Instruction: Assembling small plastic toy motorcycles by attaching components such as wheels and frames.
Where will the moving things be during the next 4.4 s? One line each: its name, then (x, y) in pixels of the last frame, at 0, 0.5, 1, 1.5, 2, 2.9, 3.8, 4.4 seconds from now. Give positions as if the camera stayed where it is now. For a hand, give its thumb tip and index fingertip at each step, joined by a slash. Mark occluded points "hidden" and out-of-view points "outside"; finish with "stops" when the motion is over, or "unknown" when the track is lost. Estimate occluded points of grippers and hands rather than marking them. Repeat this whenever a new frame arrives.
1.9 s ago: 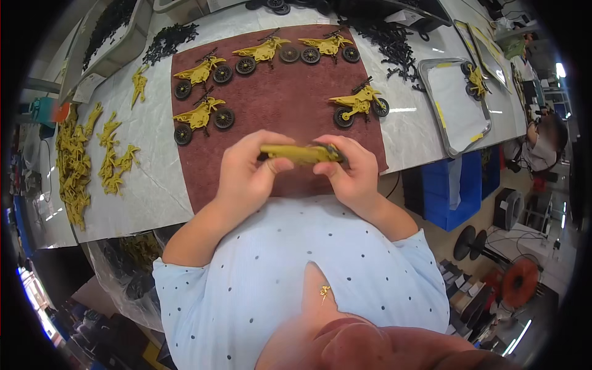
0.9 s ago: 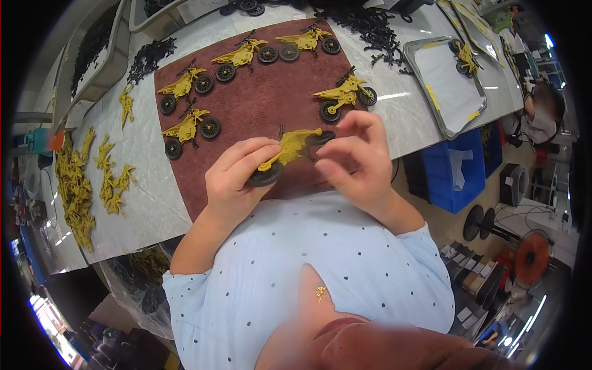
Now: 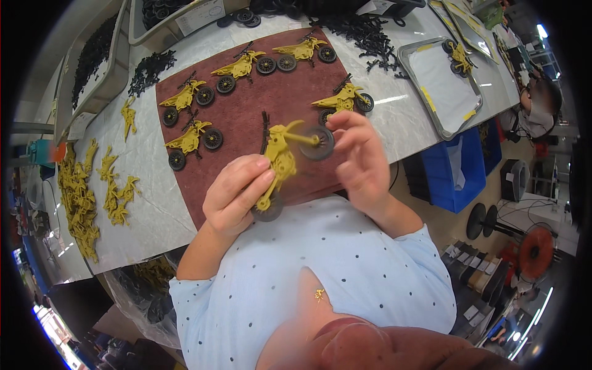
yellow toy motorcycle: (280, 159) (295, 166) (302, 158) (357, 132) (346, 134) stops
yellow plastic motorcycle frame half: (128, 117) (128, 117) (128, 117) (128, 117) (127, 116) (197, 132) (198, 133) (192, 138)
left hand: (271, 184)/(269, 167) (274, 183)/(280, 176) (281, 172)/(278, 151) (149, 142)/(145, 136) (138, 129)/(128, 127) (193, 152)/(191, 130) (194, 154)/(192, 134) (192, 152)/(189, 134)
right hand: (335, 171)/(338, 137) (310, 172)/(303, 146) (311, 161)/(306, 145) (368, 123)/(379, 108) (331, 93)/(338, 80) (211, 131)/(221, 117) (198, 138)/(220, 119) (208, 154)/(201, 118)

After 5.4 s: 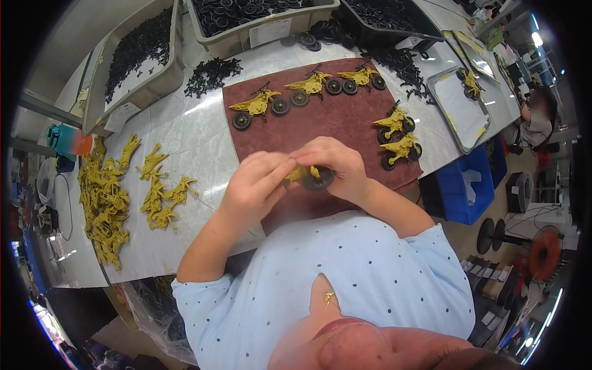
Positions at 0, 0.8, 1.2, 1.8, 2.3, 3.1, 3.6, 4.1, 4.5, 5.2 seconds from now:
yellow toy motorcycle: (303, 174) (300, 155) (299, 160) (311, 162) (353, 162) (352, 154) stops
yellow plastic motorcycle frame half: (152, 161) (152, 161) (152, 161) (152, 161) (158, 156) (245, 161) (259, 102) (258, 104) (258, 102) (260, 99)
left hand: (289, 184)/(294, 161) (284, 167)/(283, 148) (280, 167)/(281, 155) (300, 173)/(296, 151) (161, 164)/(152, 151) (249, 152)/(262, 150) (256, 118)/(254, 95) (257, 118)/(252, 100) stops
right hand: (304, 172)/(299, 158) (313, 161)/(309, 134) (311, 163)/(309, 144) (332, 154)/(327, 143) (374, 141)/(378, 123) (254, 132)/(240, 124) (263, 92)/(266, 94) (265, 102)/(272, 92) (265, 98)/(271, 90) (264, 106)/(272, 87)

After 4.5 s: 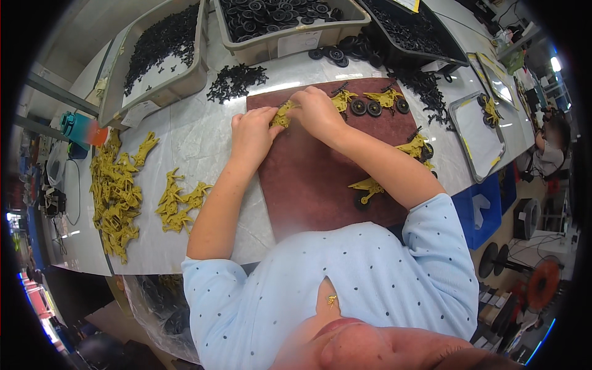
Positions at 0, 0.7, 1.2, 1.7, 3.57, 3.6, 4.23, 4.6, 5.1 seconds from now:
yellow toy motorcycle: (282, 117) (285, 114) (298, 145) (326, 196) (337, 207) (337, 207) (319, 170) (322, 173) (329, 170)
left hand: (280, 128)/(276, 111) (279, 127)/(276, 111) (286, 161)/(288, 139) (309, 210)/(313, 194) (318, 223)/(323, 209) (317, 222)/(323, 209) (306, 181)/(293, 148) (311, 179)/(312, 166) (326, 177)/(322, 166)
right hand: (289, 110)/(296, 103) (288, 118)/(297, 99) (306, 151)/(295, 135) (331, 195)/(321, 182) (330, 216)/(336, 193) (330, 215)/(337, 193) (349, 164)/(347, 137) (333, 181)/(333, 157) (339, 175)/(343, 153)

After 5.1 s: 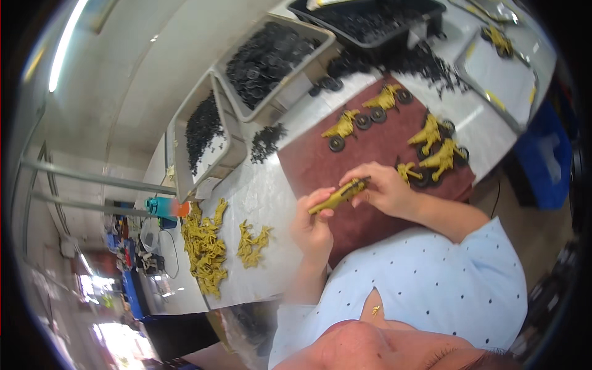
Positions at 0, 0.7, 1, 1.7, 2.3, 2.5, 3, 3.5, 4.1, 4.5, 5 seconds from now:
yellow toy motorcycle: (339, 195) (379, 193) (400, 186) (397, 191) stops
yellow toy motorcycle: (343, 126) (343, 126) (343, 126) (344, 127) (345, 128) (347, 131) (346, 130) (347, 128) (344, 145) (349, 165) (358, 185)
yellow plastic motorcycle frame half: (262, 238) (262, 238) (281, 213) (340, 138) (346, 125) (348, 128) (346, 127) (348, 126) hidden hidden hidden
left hand: (332, 204)/(328, 195) (377, 212)/(364, 186) (279, 226)/(268, 215) (335, 153)/(326, 134) (345, 137)/(337, 125) (346, 141)/(339, 130) (345, 140)/(339, 131) (346, 141)/(340, 132) (339, 157)/(339, 152) (339, 181)/(331, 160) (353, 203)/(344, 187)
right hand: (354, 196)/(347, 177) (392, 186)/(381, 175) (422, 169)/(421, 151) (345, 134)/(348, 133) (350, 118)/(356, 116) (352, 122)/(356, 114) (350, 122)/(352, 113) (350, 131)/(354, 111) (360, 153)/(339, 139) (356, 177)/(343, 159) (361, 199)/(352, 184)

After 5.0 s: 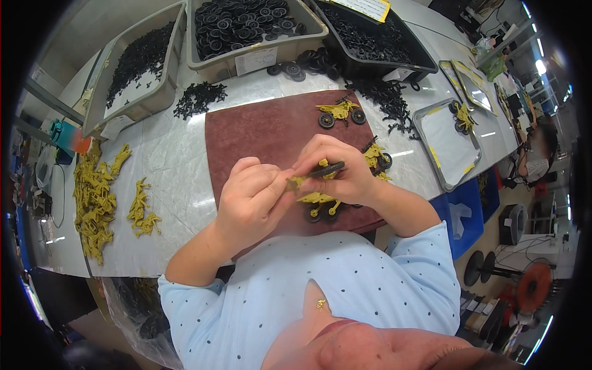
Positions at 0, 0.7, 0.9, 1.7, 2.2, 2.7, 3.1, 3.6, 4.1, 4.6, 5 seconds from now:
yellow toy motorcycle: (305, 178) (290, 167) (287, 171) (309, 187) (309, 193) (329, 191) (329, 192) (335, 187) stops
yellow plastic motorcycle frame half: hidden hidden (140, 220) (140, 220) (140, 220) (152, 202) (160, 192) (188, 144) (370, 106) (357, 102) (355, 103)
left hand: (290, 194)/(291, 175) (288, 192)/(250, 130) (277, 182)/(273, 161) (300, 187)/(291, 168) (301, 190)/(292, 173) (149, 204)/(131, 190) (165, 186)/(154, 178) (181, 146)/(174, 139) (348, 116)/(348, 95) (334, 122)/(336, 105) (331, 121)/(333, 108)
right hand: (301, 193)/(299, 174) (307, 171)/(298, 148) (306, 171)/(296, 148) (321, 171)/(312, 172) (320, 176)/(310, 181) (339, 183)/(351, 171) (343, 186)/(355, 171) (371, 147)/(376, 138) (353, 101)/(348, 101) (344, 108)/(347, 99) (339, 110)/(345, 101)

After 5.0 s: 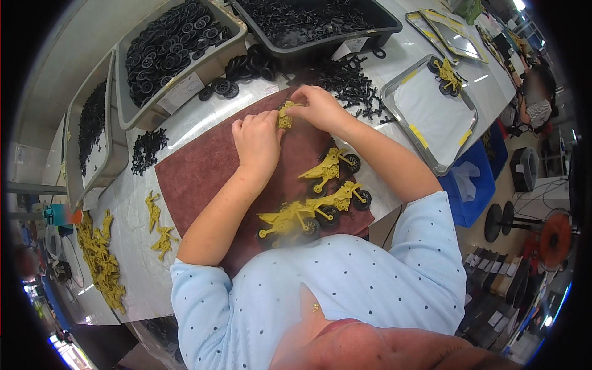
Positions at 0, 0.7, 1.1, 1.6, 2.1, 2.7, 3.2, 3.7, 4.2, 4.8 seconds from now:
yellow toy motorcycle: (286, 117) (285, 116) (287, 115) (285, 116) (306, 173) (325, 229) (306, 222) (314, 220) (312, 229) (307, 252)
yellow plastic motorcycle frame half: (286, 114) (285, 112) (288, 113) (284, 126) hidden hidden hidden hidden hidden hidden
left hand: (280, 130)/(277, 115) (280, 133)/(276, 122) (282, 131)/(278, 116) (280, 128)/(274, 124) (301, 191)/(298, 171) (315, 247)/(309, 237) (290, 240)/(283, 233) (298, 248)/(292, 241) (292, 249)/(286, 239) (301, 266)/(295, 261)
right hand: (288, 113)/(294, 99) (285, 121)/(297, 105) (285, 124)/(297, 104) (286, 122)/(288, 99) (305, 181)/(303, 159) (321, 249)/(325, 218) (328, 256)/(366, 195) (315, 236)/(326, 242) (328, 270)/(340, 219) (303, 274)/(307, 243)

